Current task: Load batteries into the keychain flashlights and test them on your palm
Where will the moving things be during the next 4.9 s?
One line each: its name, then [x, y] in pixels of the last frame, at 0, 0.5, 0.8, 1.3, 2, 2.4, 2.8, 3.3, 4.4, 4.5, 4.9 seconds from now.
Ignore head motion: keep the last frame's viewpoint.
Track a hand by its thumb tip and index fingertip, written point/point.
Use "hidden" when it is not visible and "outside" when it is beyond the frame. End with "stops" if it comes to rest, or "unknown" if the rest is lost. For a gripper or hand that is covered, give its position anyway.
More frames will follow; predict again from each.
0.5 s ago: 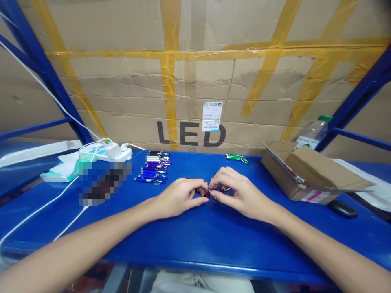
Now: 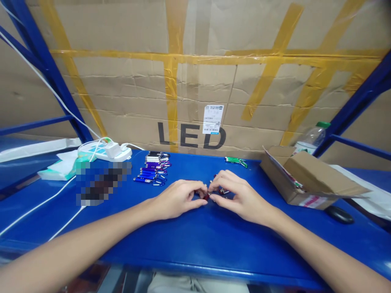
silver button battery: hidden [215, 202] [215, 202] [215, 202] [215, 202] [215, 202] [215, 202] [214, 205] [212, 195] stops
right hand: [212, 195]/[211, 196] [215, 189]/[215, 191] [217, 199]/[219, 198] [213, 203]/[216, 206] [216, 216]/[222, 211] [217, 207]/[220, 211] [214, 201]/[218, 204] [215, 207]/[215, 208] [213, 197]/[212, 197] [212, 197]/[212, 197] [215, 195]/[213, 195]

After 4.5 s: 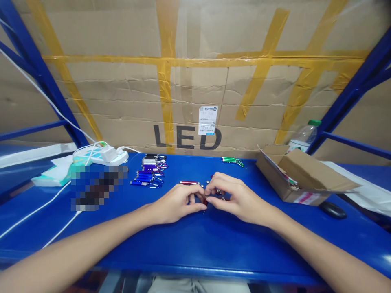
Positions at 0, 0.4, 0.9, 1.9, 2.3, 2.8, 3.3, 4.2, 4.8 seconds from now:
red flashlight body: [202, 199] [201, 197] [196, 190] [200, 193] [200, 192] [195, 189] [199, 188] [195, 188] [192, 187]
left hand: [207, 208]/[204, 204] [205, 204]/[205, 198] [202, 195]/[202, 189] [201, 198]/[206, 192] [201, 196]/[205, 190] [200, 191]/[203, 187] [200, 189]/[205, 189] [200, 190]/[203, 191] [202, 191]/[201, 189]
right hand: [208, 198]/[207, 198] [210, 195]/[208, 195] [220, 192]/[224, 197] [214, 188]/[212, 190] [214, 188]/[211, 189] [213, 189]/[212, 189] [213, 189]/[210, 190] stops

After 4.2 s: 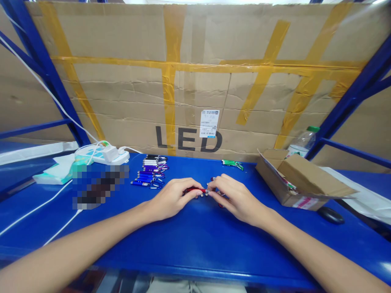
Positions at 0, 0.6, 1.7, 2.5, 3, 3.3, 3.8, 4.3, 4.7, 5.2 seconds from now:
right hand: [211, 194]/[209, 194] [212, 193]/[210, 193] [210, 194]/[207, 195] [204, 194]/[209, 197] [207, 187]/[210, 193] [211, 193]/[208, 195] [204, 196]/[208, 203] [206, 192]/[209, 196] [210, 191]/[208, 194] [206, 194]/[208, 200]

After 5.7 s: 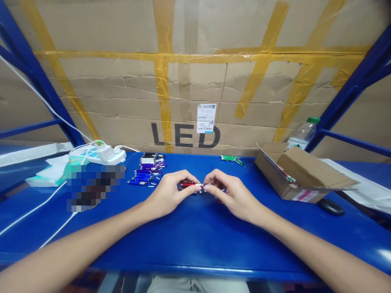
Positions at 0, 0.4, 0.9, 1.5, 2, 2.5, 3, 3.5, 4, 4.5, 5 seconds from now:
red end cap with carabiner: [220, 200] [220, 200] [220, 200] [222, 195] [219, 193] [215, 189] [216, 190] [215, 188] [212, 186] [209, 185] [209, 184]
right hand: [204, 186]/[206, 188] [207, 192]/[206, 196] [219, 178]/[223, 183] [216, 202]/[223, 200] [218, 206]/[223, 205] [213, 183]/[211, 188] [221, 177]/[205, 174] [213, 180]/[205, 178] [212, 183]/[202, 182] [212, 184]/[201, 179] [211, 183]/[205, 181]

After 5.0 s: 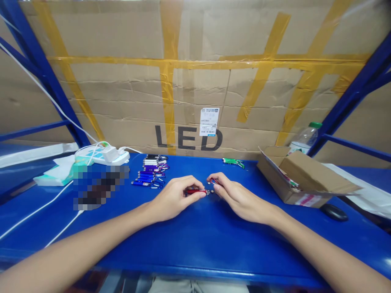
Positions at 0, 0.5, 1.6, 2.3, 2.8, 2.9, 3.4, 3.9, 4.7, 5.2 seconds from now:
red flashlight body: [195, 191] [195, 191] [196, 193] [195, 192] [194, 190] [193, 189] [195, 194] [196, 208] stops
red end cap with carabiner: [213, 186] [212, 186] [211, 191] [211, 191] [211, 191] [211, 190] [213, 194] [205, 216] stops
left hand: [204, 193]/[205, 192] [205, 195]/[205, 193] [206, 199]/[206, 197] [206, 196]/[206, 196] [204, 193]/[206, 191] [203, 190]/[204, 189] [204, 198]/[203, 195] [205, 215]/[202, 212] [199, 192]/[198, 190] [200, 189]/[201, 186]
right hand: [214, 185]/[208, 184] [213, 188]/[208, 189] [210, 194]/[215, 201] [212, 192]/[208, 193] [211, 196]/[202, 186] [211, 195]/[202, 185] [219, 181]/[215, 185] [217, 185]/[218, 188] [213, 193]/[210, 193] [210, 198]/[202, 199]

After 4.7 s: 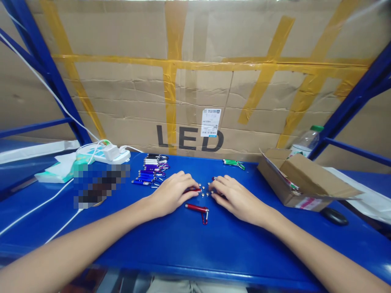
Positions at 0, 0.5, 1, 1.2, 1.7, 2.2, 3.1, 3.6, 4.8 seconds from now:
red flashlight body: [194, 188] [195, 187] [196, 188] [196, 188] [198, 191] [200, 192] [200, 195] [198, 190] [197, 188]
left hand: [199, 193]/[198, 190] [200, 189]/[201, 186] [201, 191]/[201, 188] [202, 191]/[201, 188] [203, 196]/[204, 192] [204, 201]/[203, 195] [202, 201]/[203, 196] [200, 194]/[202, 191] [199, 191]/[204, 189]
right hand: [213, 194]/[210, 194] [210, 198]/[202, 199] [210, 198]/[209, 203] [210, 196]/[210, 201] [210, 192]/[205, 188] [208, 191]/[204, 189] [206, 201]/[209, 198] [210, 198]/[203, 195] [213, 191]/[205, 191]

